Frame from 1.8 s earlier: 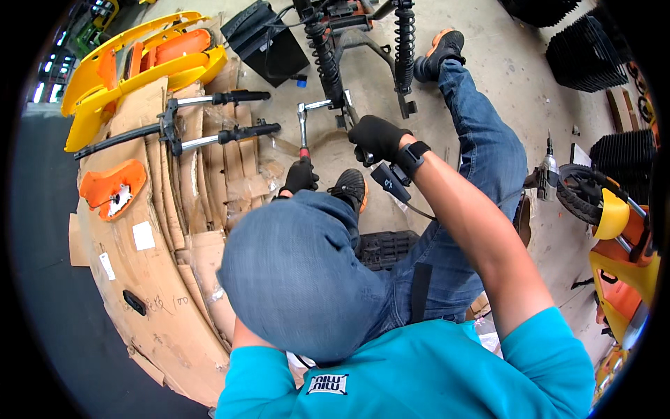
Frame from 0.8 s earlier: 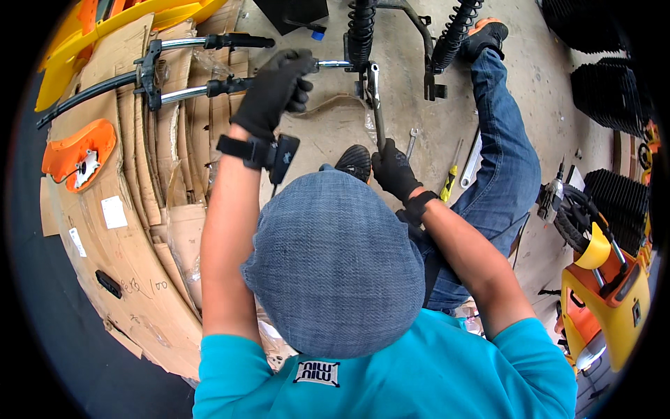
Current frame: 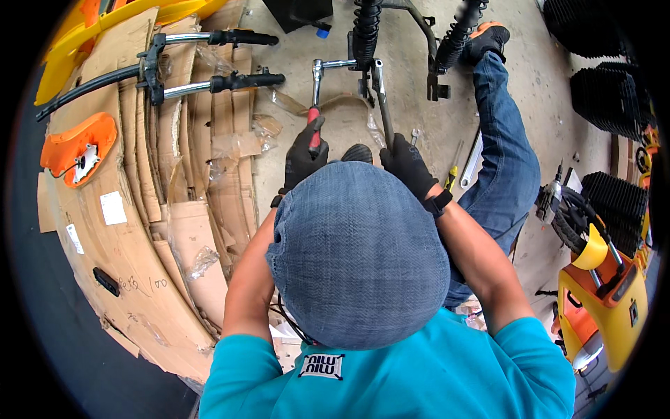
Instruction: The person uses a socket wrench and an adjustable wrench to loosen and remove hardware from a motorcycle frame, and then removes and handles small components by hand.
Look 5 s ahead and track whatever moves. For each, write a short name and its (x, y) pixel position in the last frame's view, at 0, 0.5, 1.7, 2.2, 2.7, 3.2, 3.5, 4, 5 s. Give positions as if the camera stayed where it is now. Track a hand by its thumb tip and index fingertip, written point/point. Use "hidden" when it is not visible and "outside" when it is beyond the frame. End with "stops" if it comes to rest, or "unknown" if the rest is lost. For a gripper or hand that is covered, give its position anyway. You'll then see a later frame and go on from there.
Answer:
red-handled ratchet socket wrench: (315, 103) (309, 66) (310, 58) (313, 89) (313, 78) (320, 54) (311, 80) (325, 57) (318, 65)
left hand: (321, 148)/(316, 125) (313, 76)/(306, 61) (312, 49)/(308, 28) (319, 117)/(310, 96) (312, 98)/(302, 84) (313, 39)/(300, 34) (314, 95)/(300, 85) (315, 44)/(300, 43) (314, 48)/(298, 46)
right hand: (384, 151)/(393, 148) (379, 154)/(388, 145) (376, 155)/(385, 149) (378, 145)/(388, 144) (383, 145)/(387, 136) (361, 161)/(373, 151) (381, 144)/(384, 135) (373, 159)/(383, 149) (379, 153)/(388, 150)

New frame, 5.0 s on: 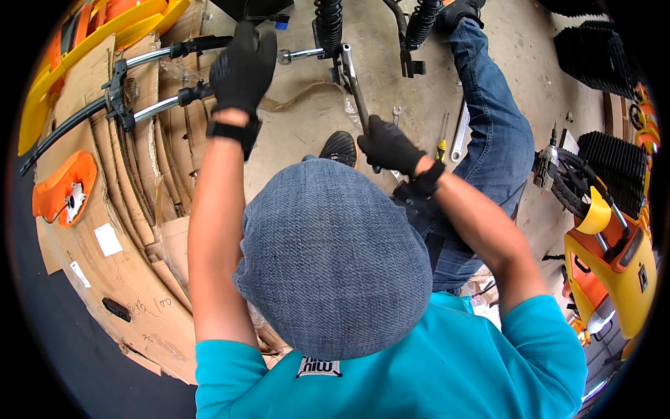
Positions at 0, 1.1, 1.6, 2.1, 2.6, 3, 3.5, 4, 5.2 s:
red-handled ratchet socket wrench: (281, 58) (277, 95) (289, 54) (288, 55) (276, 88) (276, 53) (279, 93) (289, 56) (271, 78)
large adjustable wrench: (360, 103) (368, 70) (365, 100) (366, 94) (366, 81) (364, 100) (374, 72) (365, 103) (371, 83)
left hand: (273, 41)/(256, 42) (295, 120)/(274, 110) (270, 19)/(252, 20) (279, 47)/(264, 46) (298, 112)/(280, 101) (266, 9)/(249, 11) (295, 123)/(278, 113) (278, 30)/(263, 26) (283, 91)/(264, 87)
right hand: (361, 138)/(370, 133) (398, 98)/(385, 94) (361, 138)/(373, 136) (372, 125)/(384, 123) (381, 103)/(383, 105) (362, 140)/(372, 133) (391, 92)/(387, 92) (368, 137)/(379, 132) (386, 113)/(388, 109)

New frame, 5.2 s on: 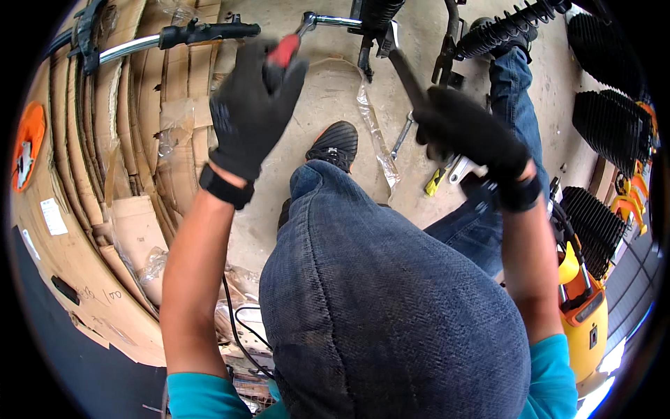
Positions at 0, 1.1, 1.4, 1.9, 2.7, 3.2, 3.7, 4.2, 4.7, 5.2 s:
red-handled ratchet socket wrench: (294, 40) (314, 6) (309, 16) (297, 17) (288, 67) (293, 40) (327, 64) (275, 114) (280, 122) hidden
large adjustable wrench: (412, 86) (386, 95) (396, 97) (390, 97) (399, 87) (398, 92) (391, 87) (407, 102) (388, 112) (388, 112)
left hand: (306, 63)/(280, 49) outside outside (318, 22)/(304, 1) (289, 110)/(274, 96) (293, 62)/(272, 51) (318, 47)/(309, 37) (272, 88)/(263, 77) (306, 37)/(308, 28) (363, 25)/(360, 20)
right hand: (419, 128)/(420, 123) (372, 140)/(385, 133) (389, 139)/(398, 135) (377, 143)/(390, 139) (394, 128)/(405, 134) (391, 141)/(400, 141) (383, 142)/(395, 135) (391, 131)/(394, 141) (382, 147)/(388, 152) (388, 23)/(376, 41)

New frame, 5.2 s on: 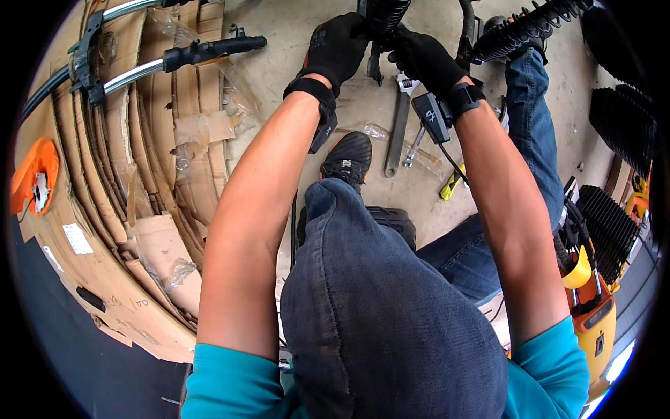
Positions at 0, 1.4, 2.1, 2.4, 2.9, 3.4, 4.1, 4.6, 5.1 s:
right hand: (396, 29)/(385, 48) (391, 50)/(388, 54) (393, 37)/(384, 50) (393, 34)/(388, 47) (394, 42)/(386, 46) (397, 36)/(387, 36) (394, 42)/(387, 46) (401, 31)/(389, 43) (399, 30)/(390, 52)

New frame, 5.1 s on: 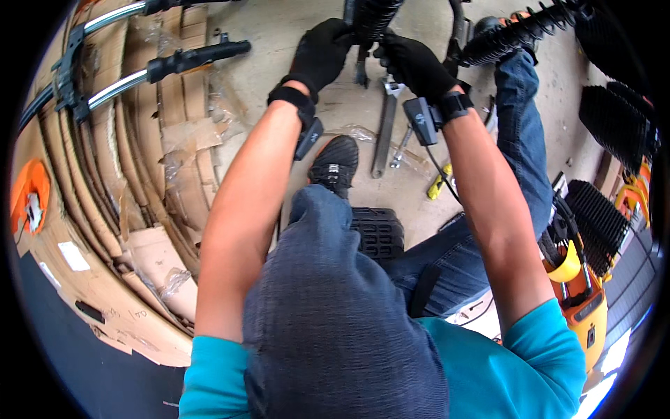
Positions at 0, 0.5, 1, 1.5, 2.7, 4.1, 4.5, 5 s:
dark metal bolt: hidden hidden hidden hidden hidden (312, 38) (336, 92) (345, 102)
left hand: (353, 36)/(353, 29) (352, 35)/(351, 29) (354, 37)/(352, 27) (352, 36)/(355, 30) (358, 46)/(356, 31) (312, 41)/(313, 36) (336, 102)/(329, 101) (345, 109)/(340, 103)
right hand: (389, 33)/(379, 55) (386, 39)/(378, 49) (387, 58)/(377, 43) (388, 41)/(378, 44) (385, 65)/(382, 52) (380, 141)/(388, 139) (380, 146)/(389, 144) (387, 148)/(391, 147)

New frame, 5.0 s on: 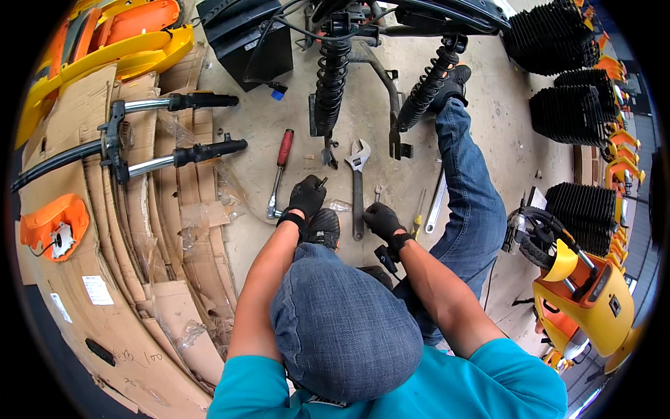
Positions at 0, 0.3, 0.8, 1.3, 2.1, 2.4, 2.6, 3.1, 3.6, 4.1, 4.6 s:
dark metal bolt: (322, 182) (326, 179) (321, 183) (330, 184) (336, 189) (336, 190) (336, 191) (337, 194) stops
small metal nut: hidden hidden hidden (339, 181) (343, 187) (343, 189) (342, 190) (345, 192) (345, 194) (341, 196) (339, 195)
left hand: (323, 188)/(319, 183) (325, 187)/(322, 181) (318, 191)/(317, 183) (324, 191)/(325, 183) (330, 191)/(332, 187) (331, 192)/(331, 187) (331, 194)/(332, 188) (335, 198)/(334, 192) stops
right hand: (363, 214)/(367, 214) (361, 197)/(365, 197) (339, 146)/(337, 142) (341, 186)/(341, 180) (345, 190)/(344, 184) (346, 190)/(344, 185) (347, 191)/(346, 187) (346, 195)/(344, 190) stops

